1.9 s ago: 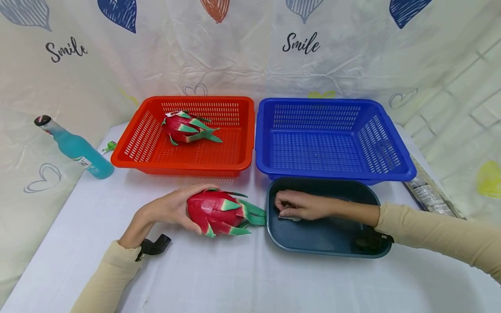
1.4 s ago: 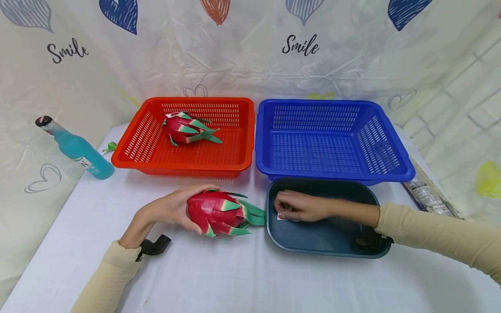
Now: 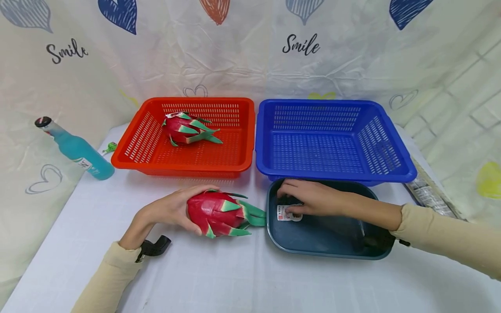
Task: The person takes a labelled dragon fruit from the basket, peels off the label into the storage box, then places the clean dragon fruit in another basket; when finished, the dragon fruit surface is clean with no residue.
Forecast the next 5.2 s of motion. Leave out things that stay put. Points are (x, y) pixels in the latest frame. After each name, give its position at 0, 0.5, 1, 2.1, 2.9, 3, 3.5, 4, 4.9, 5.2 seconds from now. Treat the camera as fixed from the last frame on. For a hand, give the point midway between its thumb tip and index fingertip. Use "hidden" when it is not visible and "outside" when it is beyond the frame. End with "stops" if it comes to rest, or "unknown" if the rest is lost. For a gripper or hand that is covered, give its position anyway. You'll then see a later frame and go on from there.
red dragon fruit without label: (220, 214) (220, 214) (220, 214) (221, 214) (220, 214) (220, 214) (213, 210) (203, 204) (199, 190) (202, 181)
left hand: (218, 211) (217, 211) (217, 210) (218, 211) (218, 210) (218, 211) (210, 208) (198, 203) (191, 188) (197, 181)
right hand: (289, 207) (289, 209) (309, 180) (396, 143) (395, 143) unknown

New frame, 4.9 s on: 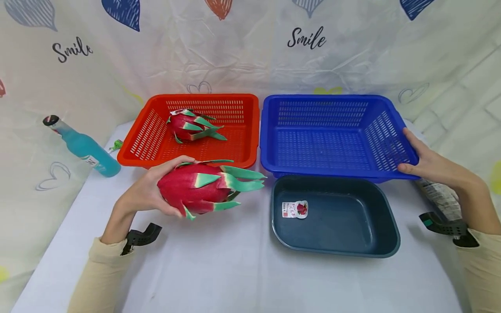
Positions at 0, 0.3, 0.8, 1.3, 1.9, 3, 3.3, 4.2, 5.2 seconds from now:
red dragon fruit without label: (202, 188) (205, 179) (249, 155) (279, 131) (307, 107) (334, 111) (331, 116) (322, 122) (323, 124)
left hand: (194, 187) (200, 179) (245, 153) (275, 128) (307, 104) (336, 110) (334, 113) (324, 115) (320, 116)

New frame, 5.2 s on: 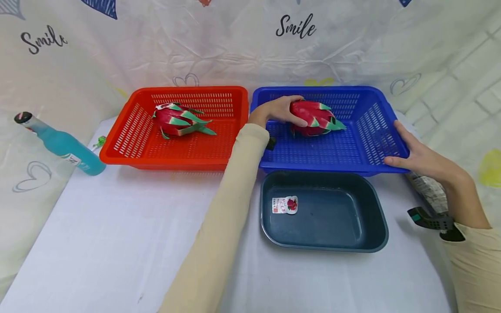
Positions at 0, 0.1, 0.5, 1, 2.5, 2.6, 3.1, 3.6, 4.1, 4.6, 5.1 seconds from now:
left hand: (311, 110) (312, 109) (311, 109) (312, 94) (257, 112) (250, 118) (216, 129) (181, 133) (153, 130) (131, 133) (125, 137)

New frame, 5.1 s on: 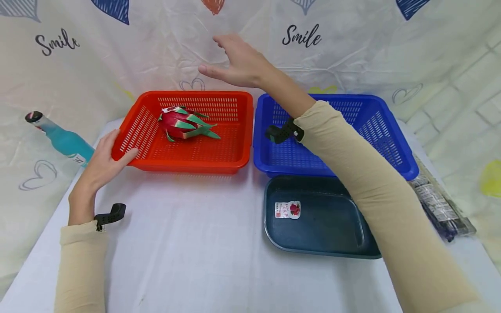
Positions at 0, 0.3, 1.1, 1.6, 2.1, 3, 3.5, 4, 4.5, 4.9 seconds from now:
right hand: (214, 52) (199, 57) (183, 92) (185, 108) (186, 111) (187, 118) (188, 119) stops

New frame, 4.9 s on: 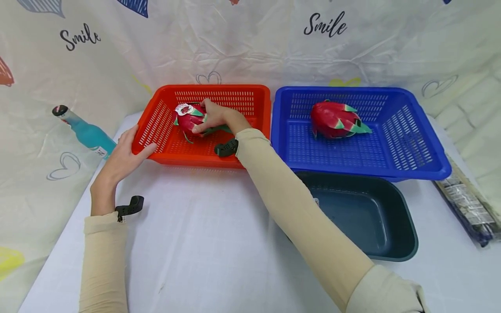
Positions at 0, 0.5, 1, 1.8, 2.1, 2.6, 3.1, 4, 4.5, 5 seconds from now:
red dragon fruit with label: (196, 120) (195, 119) (194, 120) (195, 120) (195, 120) (196, 121) (194, 124) (194, 124) (193, 124) (186, 125)

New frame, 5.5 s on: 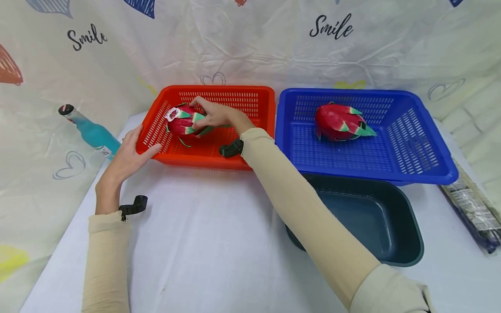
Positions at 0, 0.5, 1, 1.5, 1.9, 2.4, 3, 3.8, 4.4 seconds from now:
red dragon fruit with label: (189, 121) (184, 104) (174, 96) (185, 126) (204, 164) (218, 200) (218, 205) (221, 207) (223, 206)
right hand: (197, 116) (195, 97) (191, 90) (206, 120) (225, 158) (234, 194) (231, 201) (237, 204) (241, 203)

